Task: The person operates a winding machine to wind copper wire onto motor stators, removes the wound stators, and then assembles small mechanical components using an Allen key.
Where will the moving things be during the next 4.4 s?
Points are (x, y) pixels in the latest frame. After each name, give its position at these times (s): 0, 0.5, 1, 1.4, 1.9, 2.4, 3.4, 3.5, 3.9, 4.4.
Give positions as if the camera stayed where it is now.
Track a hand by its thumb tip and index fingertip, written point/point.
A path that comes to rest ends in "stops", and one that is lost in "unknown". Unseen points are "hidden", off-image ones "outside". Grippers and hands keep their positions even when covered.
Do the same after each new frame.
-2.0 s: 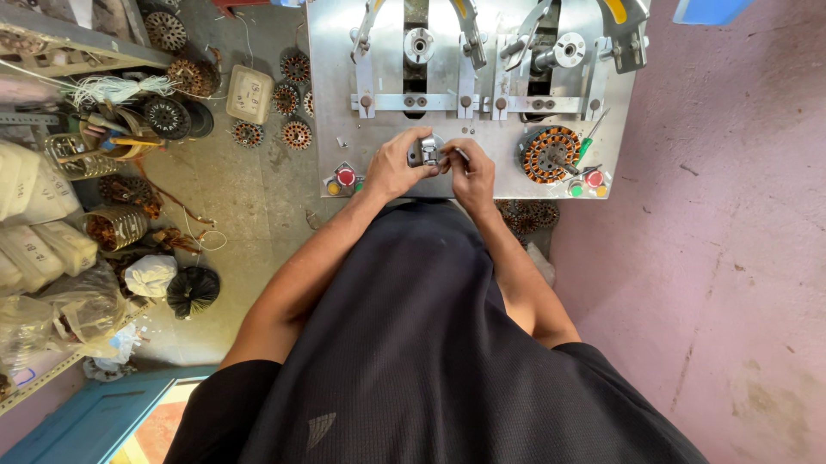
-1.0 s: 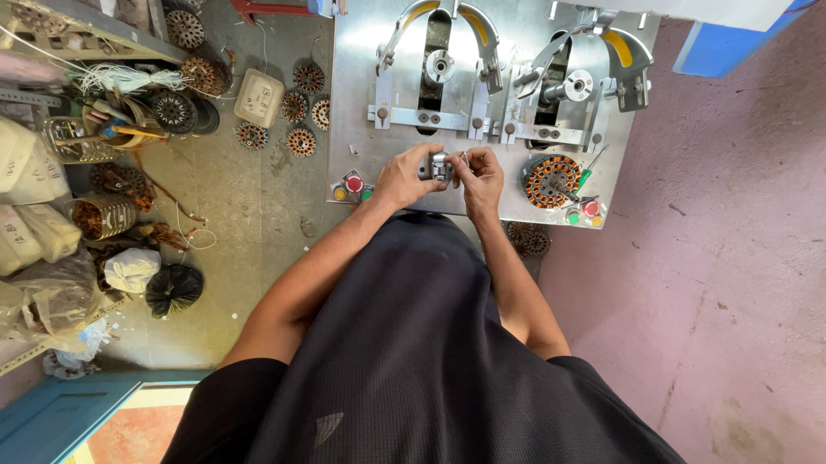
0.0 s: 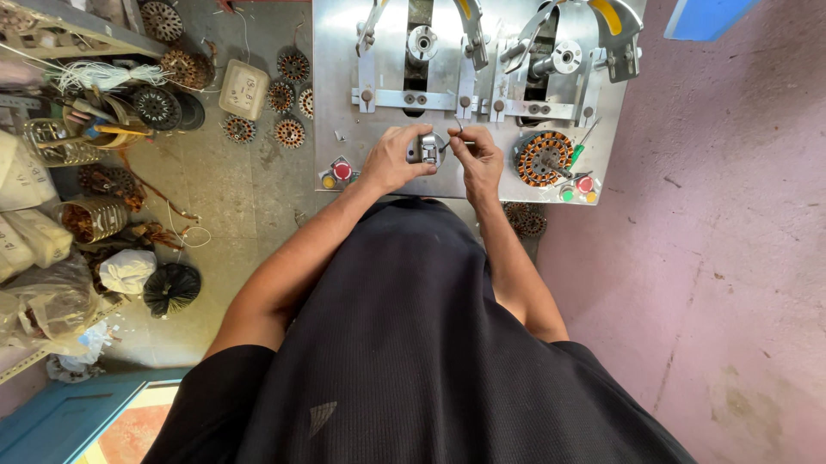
round flanged metal fixture: (426, 150) (433, 148) (426, 149) (429, 150) (431, 152) (424, 161) (424, 161) (424, 161) (424, 169) (441, 166)
small slotted metal block: (429, 148) (435, 148) (429, 149) (432, 151) (435, 149) (430, 160) (430, 160) (430, 160) (424, 168) (435, 171)
short Allen key: (454, 134) (474, 138) (486, 147) (501, 144) (501, 144) (501, 144) hidden hidden hidden hidden
left hand: (432, 172)/(427, 128) (422, 163)/(410, 129) (419, 161)/(412, 134) (417, 157)/(415, 132) (419, 153)/(416, 141) (414, 124)/(410, 117) (417, 71)/(413, 57) (411, 90)/(409, 64) (411, 179)/(440, 136) (437, 188)/(452, 144)
right hand: (453, 141)/(456, 136) (492, 135)/(492, 131) (488, 145)/(498, 146) (451, 150)/(455, 134) (444, 159)/(451, 148) (441, 163)/(446, 156) (439, 46)/(438, 42) (437, 43)/(434, 42) (442, 112)/(448, 72) (478, 168)/(484, 158)

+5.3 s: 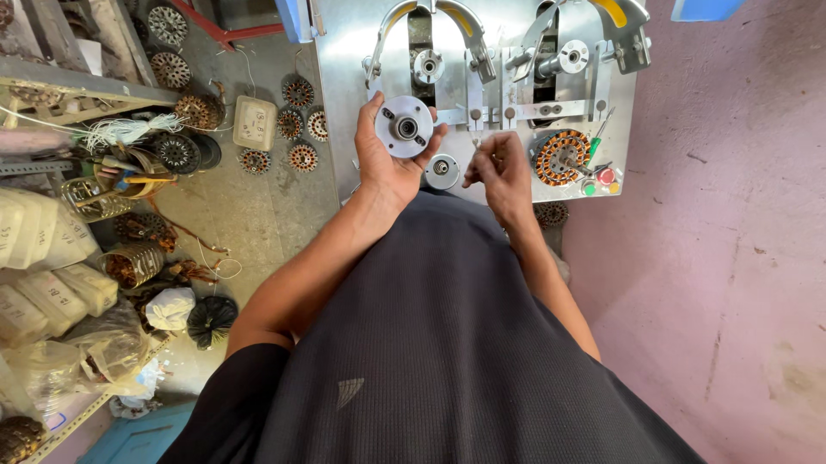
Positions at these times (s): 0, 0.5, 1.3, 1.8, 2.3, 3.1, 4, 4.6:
round flanged metal fixture: (405, 126) (415, 122) (415, 124) (415, 130) (420, 136) (432, 187) (417, 146) (426, 154)
short Allen key: (479, 147) (431, 149) (430, 156) (435, 163) (432, 186) (427, 220) (436, 172) (436, 175)
left hand: (375, 94)/(415, 104) (386, 91)/(411, 97) (387, 94)/(408, 97) (394, 97)/(414, 104) (399, 101)/(418, 111) (437, 150)/(445, 167) (392, 116)/(427, 123) (410, 114)/(424, 123)
right hand: (478, 156)/(485, 150) (439, 166)/(429, 138) (441, 171)/(428, 146) (448, 173)/(433, 148) (458, 172)/(439, 148) (471, 231)/(436, 219) (449, 185)/(437, 165) (466, 180)/(440, 162)

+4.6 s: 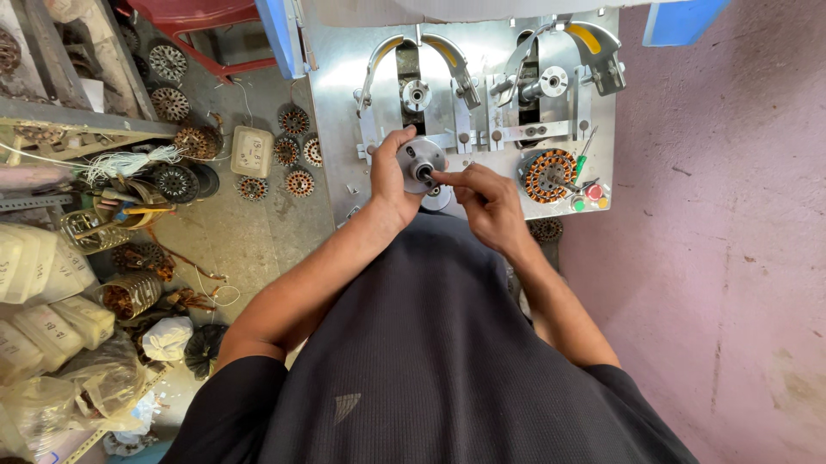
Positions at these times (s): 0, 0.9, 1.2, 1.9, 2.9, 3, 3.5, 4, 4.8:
round flanged metal fixture: (421, 165) (432, 175) (434, 178) (431, 179) (433, 179) (434, 180) (438, 180) (434, 179) (441, 175)
short Allen key: (432, 184) (463, 165) (454, 168) (463, 179) (447, 176) (462, 165) (466, 163) hidden hidden
left hand: (404, 128)/(418, 136) (417, 144)/(438, 155) (417, 148)/(439, 158) (422, 145)/(443, 165) (423, 144)/(447, 163) (423, 146)/(444, 165) (426, 147)/(447, 158) (423, 147)/(441, 161) (430, 138)/(451, 152)
right hand: (461, 188)/(435, 172) (460, 168)/(467, 160) (451, 177)/(455, 171) (447, 184)/(448, 180) (450, 180)/(445, 171) (457, 173)/(447, 170) (459, 168)/(472, 159) (491, 154)/(498, 144) (434, 183)/(448, 163)

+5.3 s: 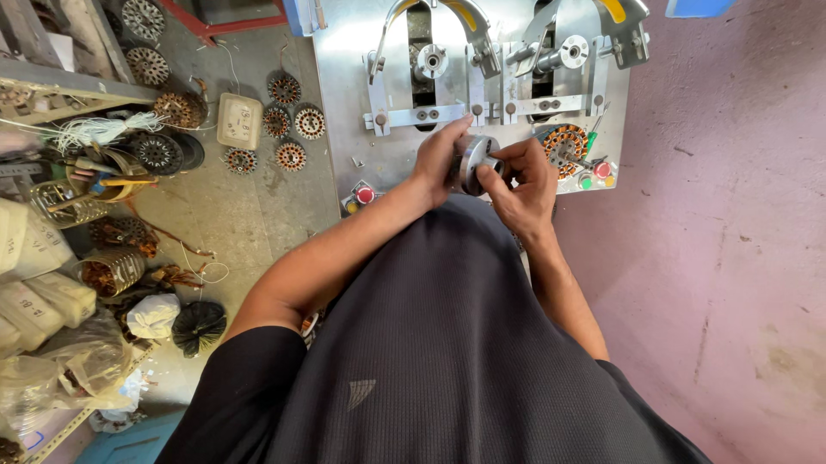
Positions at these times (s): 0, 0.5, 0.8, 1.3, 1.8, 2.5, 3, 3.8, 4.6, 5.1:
round flanged metal fixture: (476, 165) (497, 165) (513, 174) (521, 146) (516, 142) (512, 140) (520, 133) stops
small slotted metal block: hidden (478, 162) (463, 156) (436, 146) (446, 125) (464, 130) (335, 151) (251, 164) (439, 158) (494, 136)
long thin Allen key: hidden hidden hidden hidden hidden hidden hidden (608, 149) (633, 132) (652, 120)
left hand: (466, 114)/(474, 138) (486, 118)/(490, 142) (454, 103)/(447, 126) (438, 86)/(443, 142) (425, 44)/(454, 115) (431, 27)/(475, 111) (244, 152)/(234, 157) (224, 144)/(253, 154) (433, 132)/(446, 147) (485, 115)/(505, 114)
right hand: (484, 165)/(500, 158) (509, 162)/(521, 156) (524, 167)/(539, 165) (517, 143)/(533, 139) (512, 139)/(526, 131) (490, 157)/(492, 147) (516, 153)/(526, 145) (628, 139)/(633, 132) (591, 170)/(593, 165) (652, 124)/(658, 126)

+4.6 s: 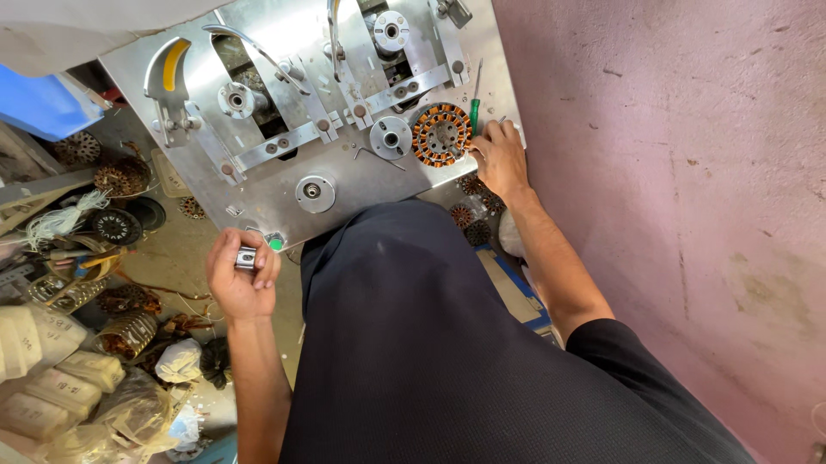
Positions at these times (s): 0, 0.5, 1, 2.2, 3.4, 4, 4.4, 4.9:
small slotted metal block: (246, 259) (252, 249) (167, 308) (129, 318) (203, 285) (199, 289) (202, 289) (198, 298)
long thin Allen key: (466, 129) (469, 118) hidden hidden hidden (177, 315) (163, 328) (180, 329)
left hand: (229, 238)/(249, 245) (233, 233)/(251, 225) (106, 293)/(164, 288) (118, 304)/(138, 304) (187, 256)/(207, 262) (167, 256)/(201, 259) (172, 255)/(203, 262) (170, 266)/(204, 271)
right hand: (474, 155)/(474, 150) (470, 123)/(477, 123) (197, 303)/(169, 301) (189, 293)/(192, 292) (192, 317)/(154, 321) (191, 310)/(184, 312) (178, 325)/(160, 329) (181, 329)/(175, 327)

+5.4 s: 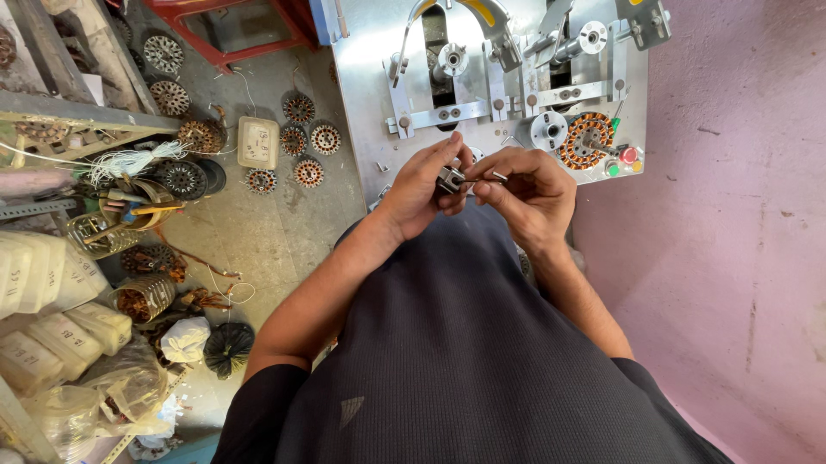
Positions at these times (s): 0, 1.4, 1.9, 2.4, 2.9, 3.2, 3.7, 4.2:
small slotted metal block: (450, 179) (450, 178) (438, 171) (463, 156) outside outside (623, 34) (608, 37)
small flat metal plate: hidden (491, 159) (594, 136) (571, 151) (652, 100) (699, 37) (666, 12) (632, 27)
long thin Allen key: (488, 179) (559, 187) (650, 179) (685, 150) (718, 122) (733, 93) (759, 38) (729, 81)
left hand: (453, 134)/(466, 165) (454, 146)/(454, 163) (439, 181)/(433, 166) (476, 167)/(464, 151) (619, 7)/outside (699, 16)/outside (636, 39)/(643, 21) (613, 41)/(620, 42)
right hand: (478, 185)/(492, 172) (502, 170)/(508, 166) (607, 146)/(608, 147) (588, 160)/(588, 160) (671, 103)/(673, 103) (721, 34)/(717, 41) (681, 24)/(683, 14) (669, 45)/(669, 26)

